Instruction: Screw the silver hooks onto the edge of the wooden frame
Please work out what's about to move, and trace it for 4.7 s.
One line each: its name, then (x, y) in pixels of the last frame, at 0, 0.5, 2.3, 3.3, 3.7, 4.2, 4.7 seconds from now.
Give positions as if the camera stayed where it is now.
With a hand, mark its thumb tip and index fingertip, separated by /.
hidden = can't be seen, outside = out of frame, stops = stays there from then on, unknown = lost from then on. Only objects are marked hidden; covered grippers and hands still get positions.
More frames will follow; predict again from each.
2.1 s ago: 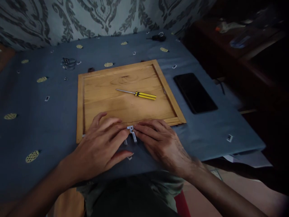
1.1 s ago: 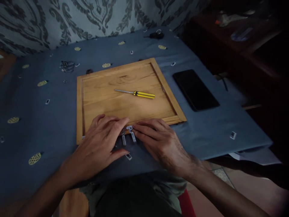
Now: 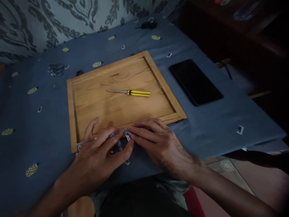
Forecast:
right hand: (136, 139)/(127, 135) (138, 139)/(127, 135) (146, 157)/(117, 159) (132, 139)/(120, 129) (133, 138)/(120, 128) (133, 137)/(120, 128) (140, 129)/(123, 118)

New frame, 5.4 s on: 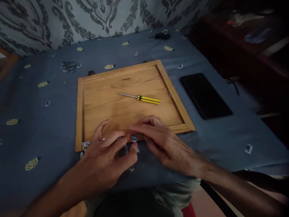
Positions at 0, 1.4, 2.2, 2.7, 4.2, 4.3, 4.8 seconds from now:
small screw: hidden hidden hidden (135, 123) (133, 136) stops
left hand: (127, 151)/(135, 149) (139, 143)/(139, 143) (134, 152)/(136, 148) (128, 151)/(135, 149) stops
right hand: (148, 138)/(127, 130) (68, 88)/(68, 82) (62, 80)/(66, 75) (132, 123)/(132, 124) (137, 138)/(131, 140) (136, 140)/(131, 142) (145, 131)/(133, 127)

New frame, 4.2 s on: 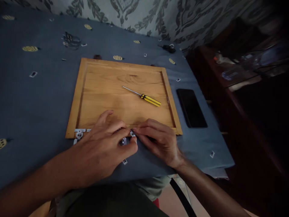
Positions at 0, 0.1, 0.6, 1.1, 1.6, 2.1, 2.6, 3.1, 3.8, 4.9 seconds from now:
yellow and black screwdriver: (143, 96) (143, 96) (143, 96) (143, 95) (198, 114) (187, 142) (182, 142) (170, 132) (166, 120) (182, 118)
right hand: (136, 133)/(131, 134) (135, 135)/(130, 136) (147, 127)/(137, 121) (149, 102)/(143, 97) (218, 108)/(208, 109) (199, 146)/(197, 136) (185, 146)/(185, 135) (163, 130)/(164, 124) (151, 122)/(158, 118) (156, 122)/(172, 113)

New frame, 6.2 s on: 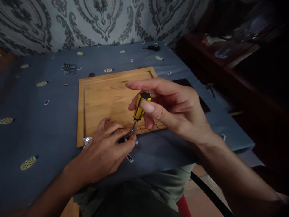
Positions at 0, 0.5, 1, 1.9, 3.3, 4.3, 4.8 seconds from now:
yellow and black screwdriver: (140, 111) (137, 111) (152, 113) (148, 113) (127, 113) (139, 106) (136, 106)
right hand: (134, 110)/(131, 97) (121, 123)/(135, 110) (145, 116)/(162, 105) (139, 112)/(151, 107) (119, 114)/(116, 106) (143, 103)/(144, 103) (98, 100)/(95, 102)

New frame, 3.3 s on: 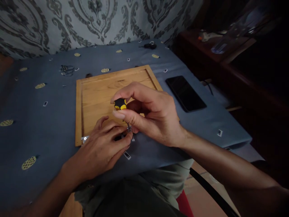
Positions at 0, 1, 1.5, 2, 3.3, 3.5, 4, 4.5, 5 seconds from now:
yellow and black screwdriver: (122, 111) (137, 105) (134, 105) stops
small screw: (65, 86) (65, 86) hidden hidden (126, 121) (125, 127) (122, 124) stops
left hand: (127, 142)/(130, 141) (129, 143)/(131, 140) (130, 143)/(131, 140) (134, 143)/(134, 138) (127, 142)/(131, 140) (125, 142)/(132, 139) stops
right hand: (111, 111)/(109, 103) (139, 101)/(140, 101) (95, 100)/(92, 102) (64, 96)/(64, 89) (133, 121)/(129, 119) (132, 128)/(128, 127) (132, 128)/(128, 127) (132, 130)/(128, 129) (132, 131)/(128, 130)

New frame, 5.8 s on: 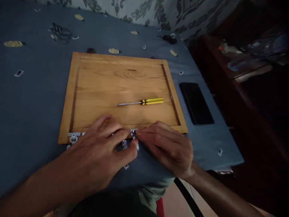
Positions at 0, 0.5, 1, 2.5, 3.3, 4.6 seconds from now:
yellow and black screwdriver: (142, 102) (142, 102) (142, 102) (142, 102) (142, 102) (214, 136)
right hand: (141, 139)/(130, 138) (140, 137)/(130, 140) (142, 134)/(138, 132) (144, 142)/(135, 140) (151, 119)/(143, 110) (211, 137)/(213, 130)

